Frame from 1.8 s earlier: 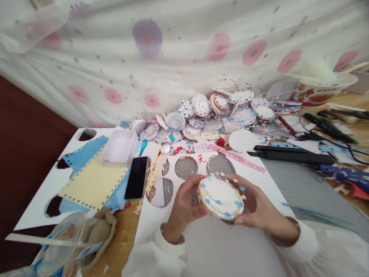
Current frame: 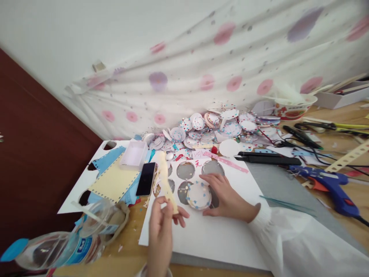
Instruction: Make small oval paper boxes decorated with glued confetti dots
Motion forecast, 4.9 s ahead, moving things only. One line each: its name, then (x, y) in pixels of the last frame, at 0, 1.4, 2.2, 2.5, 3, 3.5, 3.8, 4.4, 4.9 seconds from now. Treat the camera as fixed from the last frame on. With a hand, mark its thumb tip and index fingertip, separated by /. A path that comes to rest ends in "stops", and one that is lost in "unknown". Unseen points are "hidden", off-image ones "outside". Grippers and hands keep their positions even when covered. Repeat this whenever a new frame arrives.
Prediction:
oval paper box with confetti dots: (199, 195) (198, 179) (199, 185) (198, 185) (198, 187) (194, 182) (200, 187) (200, 187) (202, 193)
yellow paper strip with heart cutouts: (165, 183) (215, 175) (204, 202) (217, 203) (210, 191) (208, 190) (208, 192) (210, 190) (211, 194)
left hand: (170, 202)/(172, 204) (198, 183)/(192, 169) (207, 197)/(194, 171) (205, 195)/(194, 172) (206, 200)/(198, 172) (201, 190)/(191, 169) (208, 198)/(200, 174) (207, 199)/(198, 175) (208, 208)/(204, 179)
right hand: (205, 213)/(199, 178) (219, 176)/(226, 188) (214, 204)/(214, 209) (219, 192)/(227, 204) (208, 198)/(207, 172) (212, 189)/(209, 170) (208, 196)/(207, 171) (210, 195)/(208, 171) (210, 199)/(206, 177)

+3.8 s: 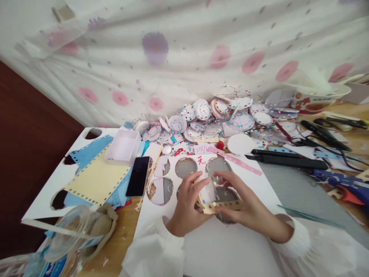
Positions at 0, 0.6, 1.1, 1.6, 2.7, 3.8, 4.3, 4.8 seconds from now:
oval paper box with confetti dots: (207, 194) (207, 195) (210, 203) (214, 208) (206, 193) (203, 191) (205, 195) (206, 199)
yellow paper strip with heart cutouts: (222, 206) (226, 205) (229, 212) (225, 220) (221, 195) (216, 188) (214, 190) (228, 204)
left hand: (215, 207)/(209, 179) (215, 209)/(206, 180) (217, 221)/(215, 186) (221, 230)/(219, 187) (219, 207)/(205, 178) (209, 199)/(203, 176) (213, 203)/(206, 178) (214, 208)/(210, 180)
right hand: (216, 205)/(216, 174) (221, 207)/(218, 175) (219, 210)/(217, 183) (217, 213)/(217, 185) (223, 185)/(222, 181) (219, 204)/(212, 200) (221, 204)/(212, 198) (217, 206)/(214, 203)

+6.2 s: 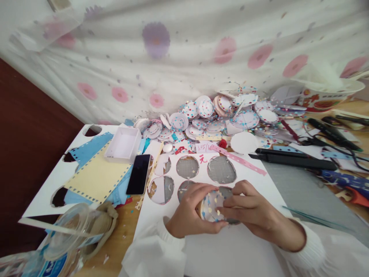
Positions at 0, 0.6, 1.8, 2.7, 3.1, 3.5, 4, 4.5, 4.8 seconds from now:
oval paper box with confetti dots: (212, 206) (211, 203) (209, 198) (207, 197) (202, 194) (213, 190) (209, 189) (202, 179) (207, 182)
yellow paper strip with heart cutouts: hidden hidden hidden hidden hidden (227, 201) (230, 200) (233, 210) (233, 210)
left hand: (225, 226)/(221, 189) (228, 227)/(218, 186) (227, 225)/(215, 184) (223, 215)/(213, 183) (190, 188)/(199, 173) (192, 179)/(212, 180) (191, 177)/(213, 185) (188, 178)/(204, 176) (208, 197)/(194, 168)
right hand: (232, 210)/(217, 212) (232, 205)/(218, 210) (229, 204)/(215, 205) (226, 211)/(214, 201) (226, 213)/(220, 207) (236, 199)/(231, 194) (229, 194)/(225, 191) (238, 185)/(232, 177) (229, 187)/(222, 194)

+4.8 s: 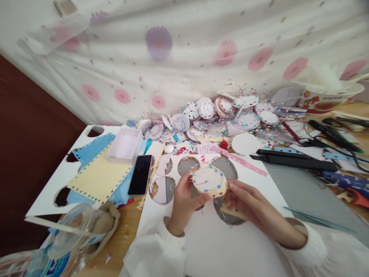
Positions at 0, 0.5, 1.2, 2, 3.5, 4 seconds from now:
oval paper box with confetti dots: (209, 182) (216, 187) (191, 179) (212, 197) (209, 198) (211, 200)
yellow paper strip with heart cutouts: (234, 212) (234, 212) (232, 218) (228, 211) (226, 215) (227, 217)
left hand: (210, 197)/(196, 169) (211, 196)/(202, 173) (179, 173)/(193, 170) (209, 202)/(204, 174) (215, 216)/(206, 178) (220, 222)/(207, 177)
right hand: (231, 187)/(224, 194) (232, 185)/(233, 201) (229, 211)/(237, 209) (231, 208)/(238, 216) (227, 212)/(232, 218) (227, 212)/(234, 221)

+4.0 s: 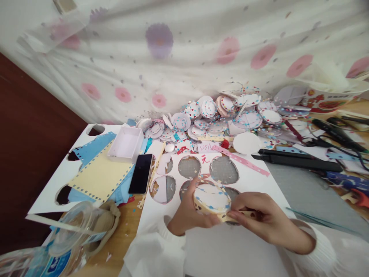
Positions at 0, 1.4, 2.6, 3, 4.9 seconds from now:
oval paper box with confetti dots: (212, 200) (207, 202) (202, 188) (203, 188) (210, 218)
yellow paper strip with heart cutouts: (227, 217) (223, 217) (229, 198) (229, 198) (222, 241)
left hand: (220, 222)/(207, 176) (190, 209)/(202, 186) (202, 205)/(201, 172) (205, 200)/(200, 173) (184, 226)/(211, 199)
right hand: (227, 212)/(235, 220) (236, 208)/(244, 221) (242, 188)/(249, 203) (242, 189)/(251, 205) (233, 209)/(235, 198)

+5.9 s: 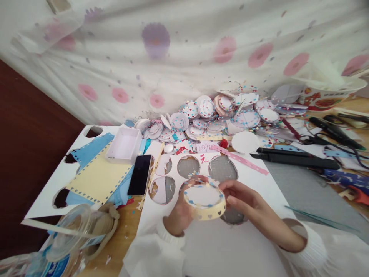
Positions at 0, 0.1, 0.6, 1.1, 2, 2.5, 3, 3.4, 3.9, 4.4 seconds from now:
oval paper box with confetti dots: (204, 199) (205, 197) (211, 192) (208, 186) (195, 183) (195, 184) (198, 184) (201, 184) stops
yellow paper strip with heart cutouts: (214, 213) (215, 208) (222, 201) (221, 189) (229, 203) stops
blue hot glue gun: (353, 181) (353, 181) (353, 181) (353, 181) (353, 181) (322, 187) (294, 193) (273, 197) (267, 198) (267, 197)
right hand: (226, 197)/(220, 193) (226, 206)/(216, 185) (225, 195)/(213, 180) (228, 186)/(224, 184) unknown

